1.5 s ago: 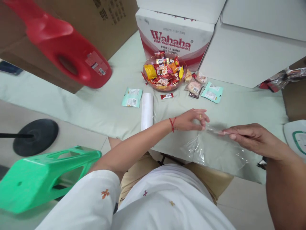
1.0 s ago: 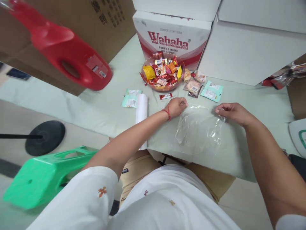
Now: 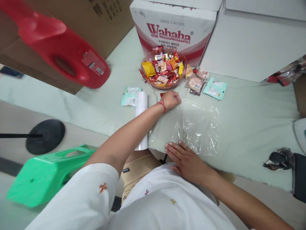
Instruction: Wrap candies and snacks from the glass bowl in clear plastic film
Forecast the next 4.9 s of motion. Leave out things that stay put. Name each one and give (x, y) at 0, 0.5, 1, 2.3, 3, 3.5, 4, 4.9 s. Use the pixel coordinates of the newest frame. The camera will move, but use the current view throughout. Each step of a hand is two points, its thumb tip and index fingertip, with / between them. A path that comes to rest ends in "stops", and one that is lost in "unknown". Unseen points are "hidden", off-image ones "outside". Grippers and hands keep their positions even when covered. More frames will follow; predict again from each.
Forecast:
yellow snack packet: (148, 69) (148, 69) (148, 69) (148, 69) (148, 69) (148, 69) (149, 52) (192, 124)
left hand: (180, 103)/(179, 102) (179, 98)/(178, 96) (186, 117)/(186, 111) (189, 122)/(185, 109) unknown
right hand: (170, 167)/(163, 152) (172, 174)/(164, 160) (196, 164)/(198, 148) (168, 74)/(167, 72) (161, 60)/(160, 58) (165, 52)/(166, 52) (141, 51)/(146, 51) (187, 120)/(183, 118)

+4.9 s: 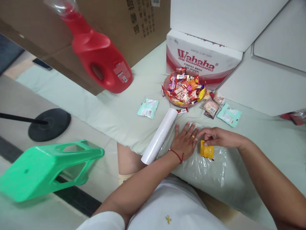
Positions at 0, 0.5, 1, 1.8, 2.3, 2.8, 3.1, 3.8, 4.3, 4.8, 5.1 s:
yellow snack packet: (207, 149) (202, 146) stops
brown cocoa snack packet: (209, 115) (209, 115) (209, 115) (209, 115) (209, 115) (211, 110) (216, 113) (210, 148) (212, 156) stops
clear pinkish snack packet with barcode: (210, 107) (210, 107) (210, 107) (229, 133) (236, 144) (244, 155) stops
left hand: (198, 139)/(199, 129) (198, 138)/(199, 129) (201, 142)/(198, 128) (198, 139)/(199, 129) (196, 139)/(198, 129) (196, 139)/(199, 129) (198, 140)/(199, 129) (198, 139)/(200, 130) (201, 139)/(200, 129) (183, 145)/(190, 142) (182, 147)/(180, 146)
right hand: (204, 145)/(198, 141) (201, 138)/(199, 139) (212, 116)/(210, 113) (229, 130)/(230, 136) unknown

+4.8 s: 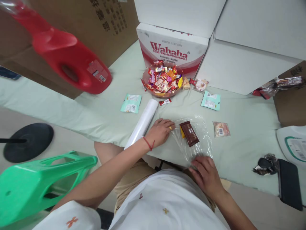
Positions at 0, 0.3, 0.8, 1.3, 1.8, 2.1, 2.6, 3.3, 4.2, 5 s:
clear plastic film sheet: (193, 141) (190, 138) (185, 139) (185, 142) (186, 138) (189, 135) (191, 134) (191, 134) (191, 135) (189, 131)
yellow snack packet: (182, 133) (182, 133) (182, 133) (179, 135) (175, 138) (176, 138) (178, 140) (181, 141) (180, 141) (180, 143)
brown cocoa snack packet: (189, 133) (189, 133) (189, 133) (190, 123) (182, 136) (181, 139) (186, 140) (187, 138) (186, 138) (184, 137)
left hand: (168, 132)/(176, 129) (167, 134)/(167, 134) (162, 136)/(168, 133) (170, 137)/(173, 137) (165, 136)/(179, 132) (176, 138)/(184, 140) (182, 139)/(182, 138) (180, 136)/(182, 140) (178, 135)/(184, 142) (182, 137)/(180, 144)
right hand: (192, 168)/(189, 163) (189, 165)/(186, 163) (192, 151)/(189, 145) (197, 127)/(196, 126) (189, 137)/(187, 138) (190, 148)/(190, 146) (179, 161)/(179, 155) (182, 154)/(181, 150) (180, 152)/(180, 148) (186, 140)/(183, 141)

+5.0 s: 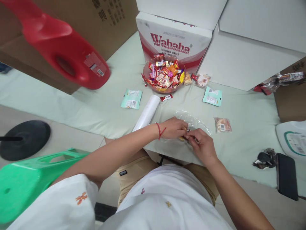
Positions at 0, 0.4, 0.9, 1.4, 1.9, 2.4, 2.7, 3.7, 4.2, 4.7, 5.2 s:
brown cocoa snack packet: (188, 132) (189, 134) (190, 134) (187, 132) (184, 130) (183, 128) (182, 128) (184, 129) (190, 132) stops
left hand: (185, 132)/(182, 139) (181, 135)/(187, 139) (179, 135)/(185, 140) (184, 136)/(183, 136) (181, 134)/(183, 134) (181, 129)/(178, 129) (179, 122)/(177, 124) (178, 122)/(177, 124) (184, 127)/(190, 125) (187, 128)/(190, 128) (186, 130)/(188, 134)
right hand: (189, 136)/(186, 136) (182, 147)/(181, 143) (181, 145)/(177, 143) (186, 135)/(183, 134) (185, 132)/(183, 134) (184, 132)/(184, 135) (184, 132)/(185, 135) (183, 130)/(186, 133) (193, 127)/(196, 132) (195, 145)/(191, 145) (199, 137)/(200, 142)

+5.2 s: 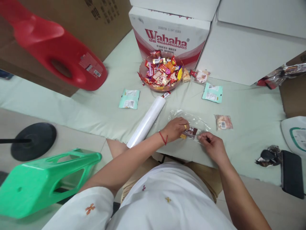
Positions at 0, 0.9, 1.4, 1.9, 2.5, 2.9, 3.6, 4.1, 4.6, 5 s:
clear plastic film sheet: (192, 126) (194, 128) (190, 128) (182, 127) (184, 129) (185, 129) (182, 130) (189, 137) (189, 135) (196, 137)
yellow snack packet: (183, 136) (185, 138) (185, 137) (182, 136) (179, 135) (177, 135) (182, 137) (183, 143) hidden hidden
brown cocoa snack packet: (191, 132) (192, 132) (191, 130) (182, 128) (182, 128) (183, 128) (183, 129) (187, 135) (186, 134) (193, 138)
left hand: (186, 129)/(187, 133) (188, 132)/(186, 135) (188, 132)/(186, 133) (185, 132)/(184, 131) (180, 129)/(180, 131) (169, 134)/(172, 134) (173, 138)/(182, 131) (168, 146)/(175, 133) (160, 143)/(173, 137) (186, 149)/(187, 149)
right hand: (199, 136)/(200, 141) (206, 121)/(206, 121) (191, 117)/(190, 119) (187, 134)/(184, 134) (185, 134)/(182, 133) (186, 137)/(181, 134) (190, 145)/(189, 132) (212, 148)/(207, 136) (180, 148)/(173, 144) (191, 156)/(191, 153)

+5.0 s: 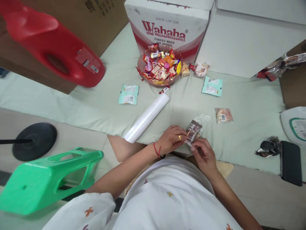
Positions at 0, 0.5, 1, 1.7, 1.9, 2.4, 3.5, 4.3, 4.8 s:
clear plastic film sheet: (196, 130) (196, 125) (197, 125) (194, 127) (193, 127) (193, 128) (188, 132) (192, 132) (225, 152)
yellow snack packet: hidden hidden (199, 137) (197, 139) hidden hidden hidden (189, 130) (220, 150)
brown cocoa snack packet: (194, 131) (194, 127) (195, 126) (193, 127) (192, 126) (193, 126) (188, 132) (200, 132) (230, 153)
left hand: (187, 142)/(188, 142) (192, 134)/(189, 134) (191, 143)/(197, 139) (191, 140)/(197, 138) (192, 141)/(196, 138) (193, 140)/(190, 134) (179, 141)/(187, 130) (185, 127)/(190, 132) (188, 139)/(183, 142)
right hand: (192, 148)/(191, 146) (195, 136)/(196, 141) (207, 124)/(206, 132) (198, 123)/(195, 123) (195, 133)/(191, 130) (193, 140)/(189, 133) (190, 139)/(187, 126) (196, 135)/(196, 129) (232, 147)/(229, 145)

